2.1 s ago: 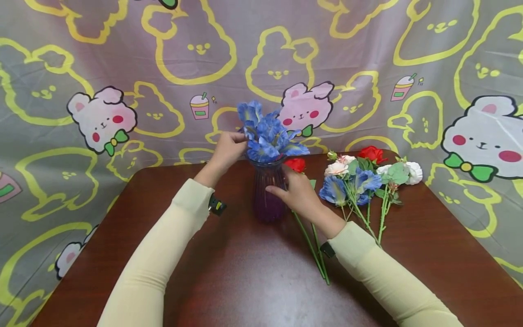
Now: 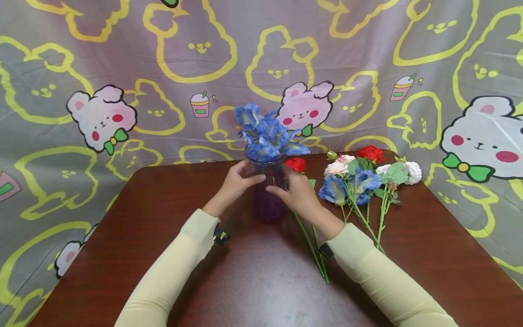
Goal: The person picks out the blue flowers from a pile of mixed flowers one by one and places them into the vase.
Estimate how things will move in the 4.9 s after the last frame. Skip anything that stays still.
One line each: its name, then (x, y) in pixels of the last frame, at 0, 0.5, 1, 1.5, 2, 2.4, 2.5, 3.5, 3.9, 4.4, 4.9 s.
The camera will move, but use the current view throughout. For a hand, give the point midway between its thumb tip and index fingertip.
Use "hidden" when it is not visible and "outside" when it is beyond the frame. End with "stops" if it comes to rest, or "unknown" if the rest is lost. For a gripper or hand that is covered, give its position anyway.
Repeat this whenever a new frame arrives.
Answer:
pale pink rose: (338, 169) (338, 169) (338, 169) (338, 169) (338, 169) (337, 168) (337, 169) (339, 161) (333, 150) (316, 148) (308, 165)
right hand: (271, 177) (271, 178) (298, 167) (342, 172) (361, 205) (359, 215) (359, 216) (359, 213) (354, 203) (336, 204) (323, 214)

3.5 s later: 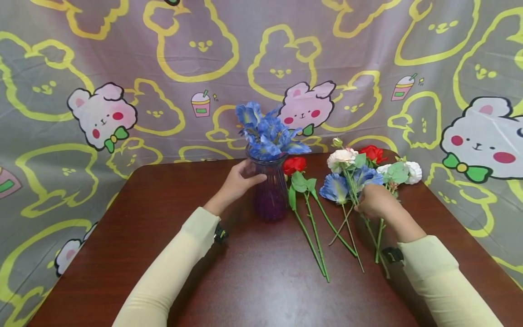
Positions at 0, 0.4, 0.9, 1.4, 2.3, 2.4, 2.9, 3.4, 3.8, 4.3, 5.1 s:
pale pink rose: (341, 161) (335, 150) (318, 147) (310, 165) (313, 168) stops
blue iris flower: (366, 179) (366, 179) (366, 179) (366, 179) (366, 179) (366, 179) (366, 179) (366, 179) (366, 179) (366, 179) (357, 173)
right hand: (360, 212) (355, 203) (337, 204) (324, 214) (319, 215) (319, 214) (338, 206) (349, 222) (348, 228) (350, 228) (350, 222)

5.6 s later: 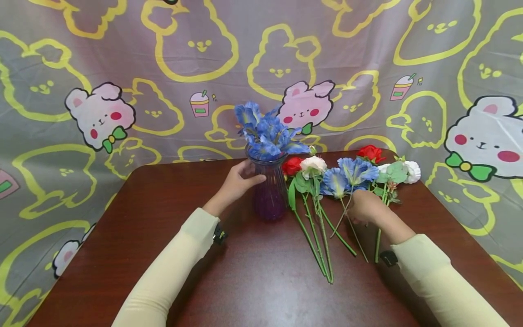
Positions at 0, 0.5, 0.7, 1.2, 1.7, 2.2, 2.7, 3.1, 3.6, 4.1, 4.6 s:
blue iris flower: (357, 174) (357, 174) (357, 175) (352, 171) (347, 164) (352, 149) (347, 114) (335, 99) (313, 83) (280, 82) (251, 100)
left hand: (261, 167) (262, 167) (262, 166) (262, 166) (262, 167) (262, 167) (262, 166) (262, 166) (262, 167) (253, 166) (235, 160)
right hand: (350, 218) (344, 216) (346, 216) (354, 213) (356, 208) (357, 195) (347, 171) (333, 162) (312, 155) (291, 158) (272, 170)

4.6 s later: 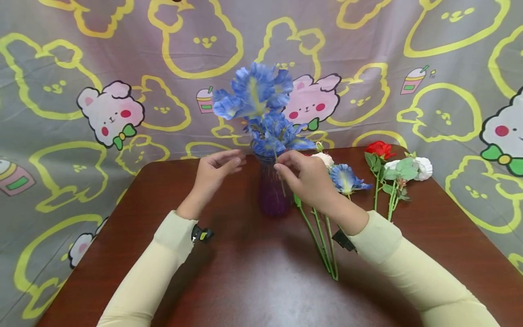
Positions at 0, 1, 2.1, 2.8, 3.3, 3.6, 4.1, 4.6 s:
blue iris flower: (254, 96) (218, 127) (172, 95) (145, 70) (184, 91) (203, 103) (228, 116) (237, 119)
left hand: (240, 156) (238, 149) (203, 117) (184, 90) (211, 107) (226, 118) (246, 132) (249, 134)
right hand: (276, 166) (255, 182) (285, 176) (280, 172) (278, 177) (277, 174) stops

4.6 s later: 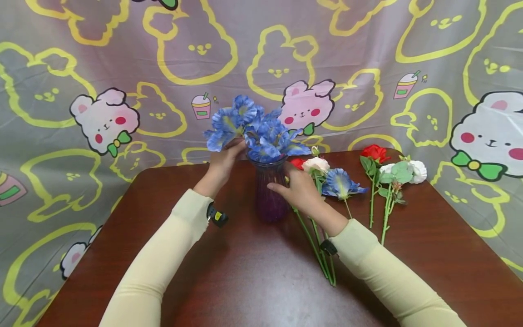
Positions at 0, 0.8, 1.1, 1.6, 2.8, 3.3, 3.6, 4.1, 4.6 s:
left hand: (245, 139) (244, 142) (244, 146) (251, 164) (261, 168) stops
right hand: (273, 176) (273, 176) (273, 176) (272, 175) (272, 175) (272, 177) (274, 177) (309, 178) (342, 188)

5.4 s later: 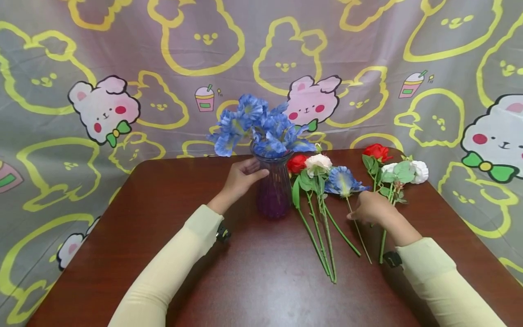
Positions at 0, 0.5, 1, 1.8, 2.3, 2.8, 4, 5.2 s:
blue iris flower: (343, 183) (344, 183) (345, 178) (356, 157) (360, 126) (352, 107) (283, 122) (246, 151)
right hand: (354, 221) (353, 222) (356, 220) (359, 202) (352, 176) (340, 162) (289, 166) (263, 187)

